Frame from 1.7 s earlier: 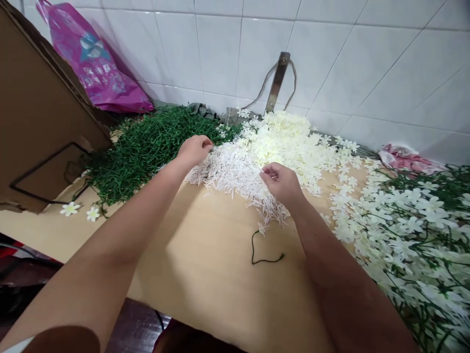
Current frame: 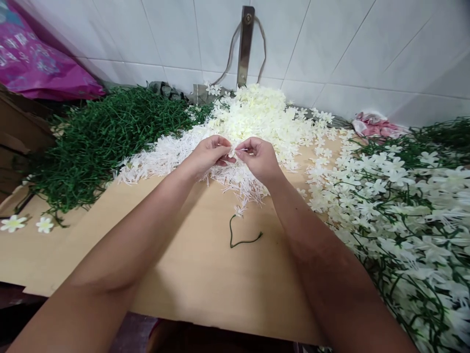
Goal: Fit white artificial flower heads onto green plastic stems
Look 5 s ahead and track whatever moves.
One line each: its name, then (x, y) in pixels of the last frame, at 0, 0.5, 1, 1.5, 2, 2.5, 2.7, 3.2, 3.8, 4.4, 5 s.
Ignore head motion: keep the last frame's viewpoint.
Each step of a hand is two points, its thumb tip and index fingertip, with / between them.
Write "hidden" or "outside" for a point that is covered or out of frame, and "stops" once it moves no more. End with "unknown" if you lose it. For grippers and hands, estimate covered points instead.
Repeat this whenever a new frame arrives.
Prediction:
left hand: (232, 150)/(229, 147) (228, 156)/(230, 150) (230, 157)/(236, 152) (229, 154)/(227, 160) (231, 156)/(231, 154) (229, 154)/(230, 155) (228, 158)/(234, 154) (230, 162)/(235, 154) (232, 151)/(233, 149) (235, 146)/(232, 148) (167, 133)/(164, 132)
right hand: (235, 152)/(237, 151) (235, 152)/(236, 153) (232, 156)/(233, 156) (235, 151)/(238, 150) (240, 152)/(241, 152) (235, 154)/(234, 154) (238, 154)/(235, 155) (239, 157)/(235, 160) (231, 151)/(239, 149) (229, 151)/(241, 145) (228, 151)/(240, 149)

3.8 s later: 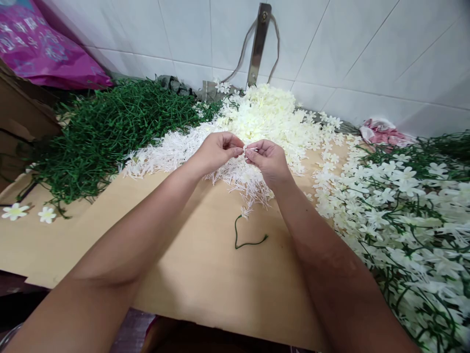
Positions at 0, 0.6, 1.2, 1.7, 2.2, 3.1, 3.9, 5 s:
green plastic stem with white blossom: (239, 246) (239, 246) (239, 246) (239, 246) (239, 246) (223, 200) (214, 203) (213, 213)
white artificial flower head: (245, 151) (246, 148) (249, 150) (254, 145) (266, 165) (241, 179) (238, 180) (239, 192)
left hand: (240, 151)/(242, 148) (244, 146)/(241, 147) (174, 128)/(170, 127) (201, 151)/(196, 153) (242, 202)/(240, 203) (236, 181)/(233, 182) (234, 180)/(230, 183) (240, 190)/(233, 192)
right hand: (240, 150)/(248, 149) (241, 150)/(251, 145) (238, 151)/(250, 149) (245, 146)/(257, 144) (256, 164)/(267, 163) (241, 178)/(245, 175) (238, 179)/(244, 178) (234, 199)/(244, 192)

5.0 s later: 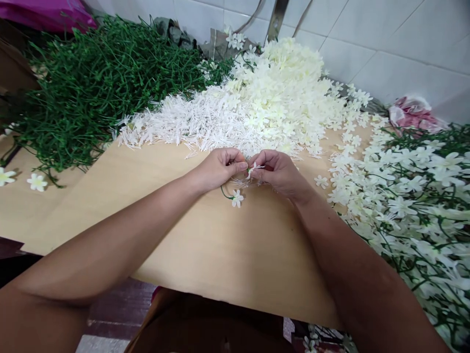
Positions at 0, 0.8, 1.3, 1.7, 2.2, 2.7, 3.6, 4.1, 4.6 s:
left hand: (252, 168)/(244, 169) (247, 169)/(241, 172) (249, 166)/(237, 176) (249, 163)/(236, 175) (253, 154)/(244, 171) (197, 114)/(203, 124) (214, 124)/(218, 121) (241, 122)/(240, 123) (224, 104)/(222, 104)
right hand: (247, 177)/(256, 170) (241, 177)/(254, 172) (240, 175)/(251, 172) (237, 172)/(249, 171) (250, 174)/(262, 166) (361, 40)/(324, 70) (245, 120)/(248, 119) (241, 127)/(249, 124) (259, 121)/(263, 123)

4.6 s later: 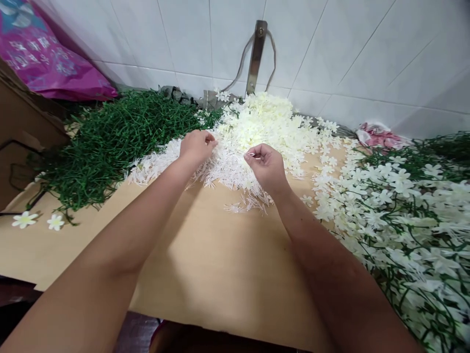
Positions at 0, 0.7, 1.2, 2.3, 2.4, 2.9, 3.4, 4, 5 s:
white artificial flower head: (216, 144) (235, 154) (233, 159) (235, 163) stops
left hand: (217, 144)/(215, 144) (232, 155)/(230, 156) (231, 159)/(228, 161) (233, 165)/(230, 166) (234, 166)/(230, 166) (231, 156)/(232, 159) (235, 165)/(230, 160) (241, 166)/(232, 163) (236, 166)/(231, 169)
right hand: (244, 157)/(247, 158) (240, 158)/(241, 161) (236, 164)/(237, 167) (235, 167)/(238, 170) (237, 168)/(236, 170) (235, 160)/(243, 161) (237, 161)/(240, 163) (233, 165)/(238, 165) (239, 162)/(243, 164)

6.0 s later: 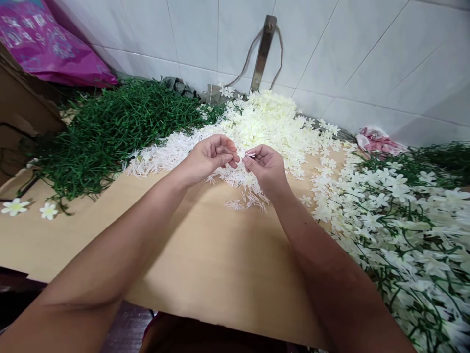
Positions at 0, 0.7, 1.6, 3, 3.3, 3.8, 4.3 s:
white artificial flower head: (246, 157) (239, 157) (236, 156) (237, 156) (240, 162) (245, 162) (245, 161)
left hand: (241, 160)/(236, 152) (244, 158)/(237, 155) (239, 157)/(237, 149) (235, 158)/(232, 154) (237, 161)/(240, 160) (153, 130)/(156, 131) (136, 94)/(132, 96)

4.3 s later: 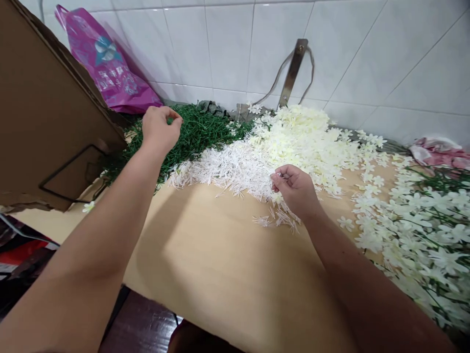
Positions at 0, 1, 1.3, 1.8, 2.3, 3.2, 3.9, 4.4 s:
white artificial flower head: (276, 177) (258, 200) (266, 186) (262, 186) (262, 190) (262, 191) (254, 195) (254, 195)
green plastic stem: (178, 126) (244, 191) (239, 189) (244, 200) (239, 211) (234, 210) (230, 208) (234, 215)
left hand: (182, 119)/(179, 121) (256, 182)/(259, 182) (251, 185)/(249, 198) (252, 199)/(243, 211) (259, 193)/(258, 207) (257, 192)/(255, 202) (260, 190)/(244, 200) (261, 192)/(247, 202)
right hand: (267, 176)/(273, 179) (251, 200)/(260, 201) (266, 185)/(268, 186) (260, 184)/(264, 185) (261, 186)/(264, 190) (259, 188)/(262, 192) (254, 191)/(255, 195) (254, 192)/(259, 197)

